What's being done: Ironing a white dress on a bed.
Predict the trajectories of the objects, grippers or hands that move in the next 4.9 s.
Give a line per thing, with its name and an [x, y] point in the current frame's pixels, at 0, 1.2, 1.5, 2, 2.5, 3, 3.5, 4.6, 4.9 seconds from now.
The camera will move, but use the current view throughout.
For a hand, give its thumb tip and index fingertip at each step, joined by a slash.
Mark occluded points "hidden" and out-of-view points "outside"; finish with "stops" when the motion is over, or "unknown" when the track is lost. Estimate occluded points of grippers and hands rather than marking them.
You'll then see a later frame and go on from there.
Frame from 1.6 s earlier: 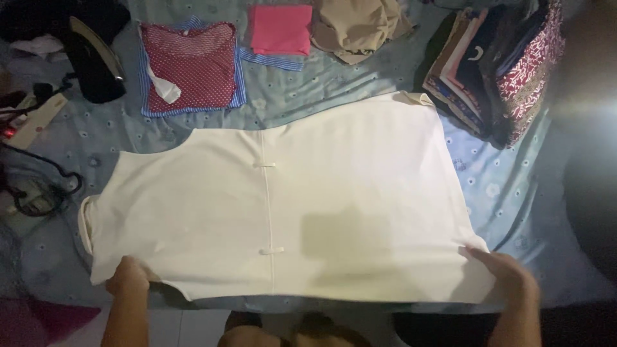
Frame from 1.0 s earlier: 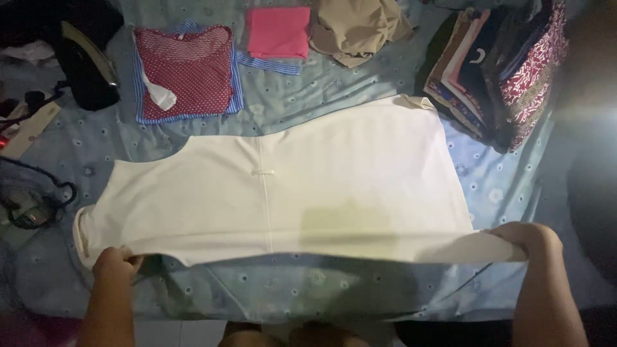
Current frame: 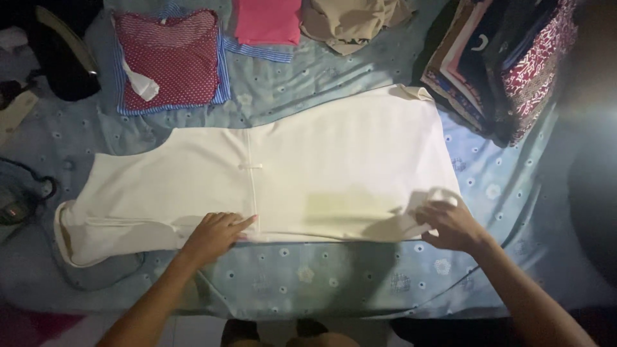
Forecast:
left hand: [242, 240]/[254, 218] [263, 271]/[276, 252] [241, 281]/[251, 263] [239, 247]/[232, 241] [245, 232]/[241, 222] [324, 253]/[325, 222] [315, 258]/[308, 218] [106, 238]/[90, 223] [93, 233]/[87, 230]
right hand: [424, 232]/[414, 214] [419, 271]/[415, 261] [430, 282]/[432, 273] [423, 220]/[433, 213] [404, 198]/[408, 177] [399, 212]/[410, 188] [461, 209]/[489, 207] [185, 214]/[191, 213] [183, 216]/[190, 210]

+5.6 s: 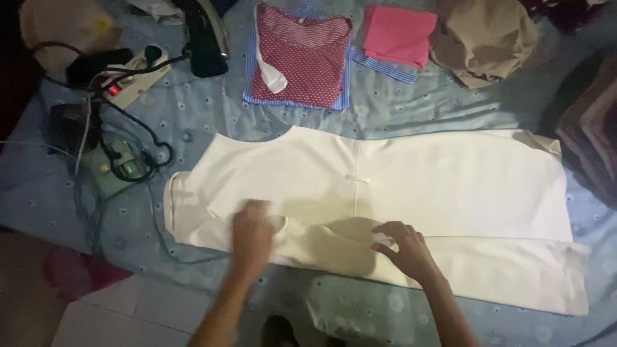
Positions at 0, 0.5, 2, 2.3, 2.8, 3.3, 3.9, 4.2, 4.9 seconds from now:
black clothes iron: [205, 39] [205, 39] [205, 39] [205, 39] [228, 45] [230, 43] [285, 123] [305, 208] [334, 255]
black iron power cord: [158, 154] [158, 154] [158, 154] [158, 154] [169, 109] [143, 93] [185, 213] [162, 285] [190, 261]
left hand: [269, 227]/[263, 205] [334, 267]/[332, 232] [232, 123]/[224, 111] [182, 54]/[167, 39] [184, 82]/[175, 75] [169, 72]/[161, 77] [193, 162]/[187, 172] [137, 215]/[157, 225] [260, 247]/[226, 216]
right hand: [375, 244]/[375, 230] [380, 258]/[386, 240] [294, 85]/[301, 75] [228, 44]/[241, 39] [208, 40]/[235, 29] [225, 39]/[239, 24] [269, 126]/[286, 107] [302, 225]/[310, 201] [336, 279]/[337, 252]

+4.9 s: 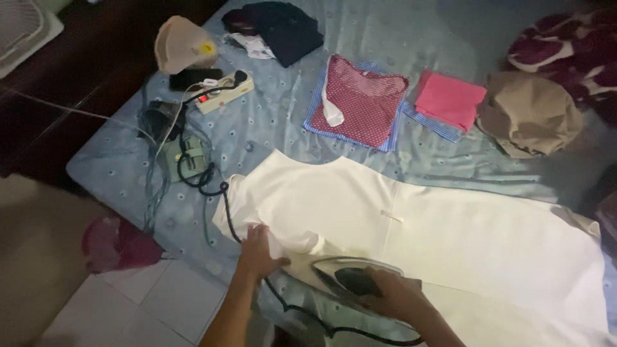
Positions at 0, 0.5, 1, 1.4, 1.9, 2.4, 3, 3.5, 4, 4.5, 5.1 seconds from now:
black clothes iron: [359, 281] [364, 281] [363, 282] [363, 282] [366, 278] [379, 270] [408, 298] [462, 319] [525, 339] outside outside
left hand: [288, 261]/[264, 226] [292, 269]/[261, 227] [293, 269]/[262, 229] [294, 268]/[262, 229] [294, 269]/[261, 229] [291, 265]/[258, 227] [334, 275]/[329, 254] [340, 277]/[325, 248] [375, 280]/[322, 249] [369, 278]/[317, 249] [364, 281]/[314, 251]
right hand: [360, 301]/[363, 277] [350, 294]/[364, 283] [352, 293]/[362, 278] [356, 294]/[365, 277] [353, 287]/[361, 271] [365, 279]/[376, 261] [392, 313]/[399, 294] [441, 335]/[449, 316] outside/[517, 336] outside outside

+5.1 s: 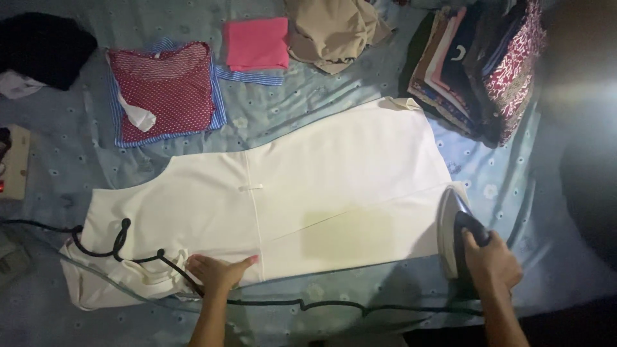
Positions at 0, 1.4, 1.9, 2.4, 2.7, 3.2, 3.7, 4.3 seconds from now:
white sleeveless dress: [273, 210] [273, 210] [273, 210] [273, 210] [273, 210] [266, 207] [258, 209] [258, 209]
black clothes iron: [465, 236] [453, 222] [428, 205] [264, 257] [258, 261] [223, 254] [220, 257] [218, 257]
black iron power cord: [198, 289] [198, 289] [198, 289] [198, 289] [198, 289] [198, 289] outside outside
left hand: [253, 257]/[194, 256] [299, 259]/[270, 220] [284, 261]/[250, 229] [176, 255]/[136, 251] [114, 274]/[102, 260] [90, 288]/[74, 268] [63, 301]/[72, 273] [36, 300]/[23, 303]
right hand: [462, 235]/[482, 243] [444, 212]/[466, 217] [426, 207]/[450, 205] [255, 274]/[268, 253] [245, 274]/[264, 254] [213, 269]/[231, 248] [212, 269]/[226, 252] [207, 269]/[225, 254]

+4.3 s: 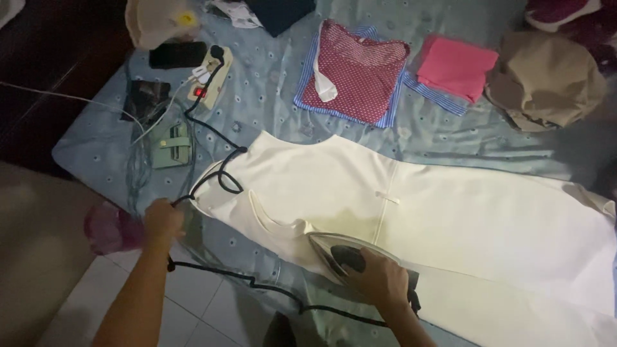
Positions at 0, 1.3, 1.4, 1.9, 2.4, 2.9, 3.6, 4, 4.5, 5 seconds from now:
black clothes iron: [355, 260] [360, 267] [360, 267] [355, 266] [345, 263] [360, 282] [413, 314] [497, 320] [501, 331] outside
black iron power cord: [169, 236] [203, 214] [186, 216] [169, 241] [172, 248] stops
left hand: [180, 207]/[169, 203] [202, 173]/[203, 172] [180, 169]/[185, 169] [202, 197]/[192, 176] [232, 195]/[227, 195] [276, 231]/[261, 205] [333, 267]/[332, 235] [354, 278]/[351, 240] [414, 310]/[414, 276] [414, 312]/[415, 277]
right hand: [343, 267]/[360, 260] [339, 271]/[359, 263] [339, 270]/[360, 264] [335, 271]/[353, 258] [326, 267]/[340, 256] [347, 286]/[360, 269] [412, 326]/[425, 309] [500, 329]/[521, 332] outside/[539, 340] outside

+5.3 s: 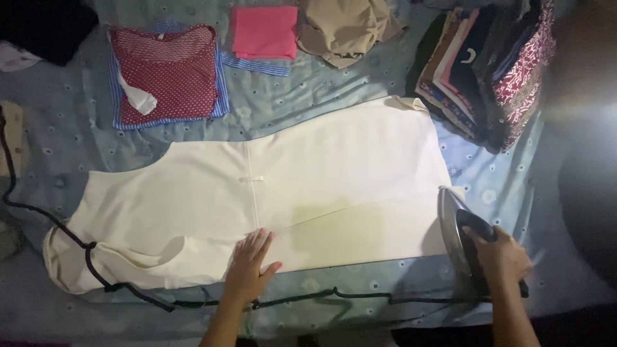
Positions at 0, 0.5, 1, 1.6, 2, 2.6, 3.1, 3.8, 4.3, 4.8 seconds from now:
white sleeveless dress: [272, 202] [272, 202] [272, 202] [272, 202] [272, 202] [272, 202] [273, 199] [263, 218] [265, 224] [267, 223]
black clothes iron: [469, 236] [538, 234] [564, 214] [564, 222] [553, 222] [533, 210] stops
left hand: [280, 264]/[270, 233] [282, 267]/[273, 236] [342, 205]/[337, 183] [337, 203]/[335, 183] [314, 199]/[311, 184] [200, 173]/[198, 139] [189, 163]/[181, 141] [156, 198]/[154, 184] [152, 209]/[150, 192] [147, 197]/[147, 184]
right hand: [465, 230]/[489, 236] [562, 235]/[560, 245] [550, 214]/[576, 225] [564, 212]/[582, 226] [551, 217]/[583, 231] [397, 124]/[387, 104] [398, 102]/[399, 97] [430, 142]/[425, 133] [439, 172]/[429, 164] [427, 135]/[428, 136]

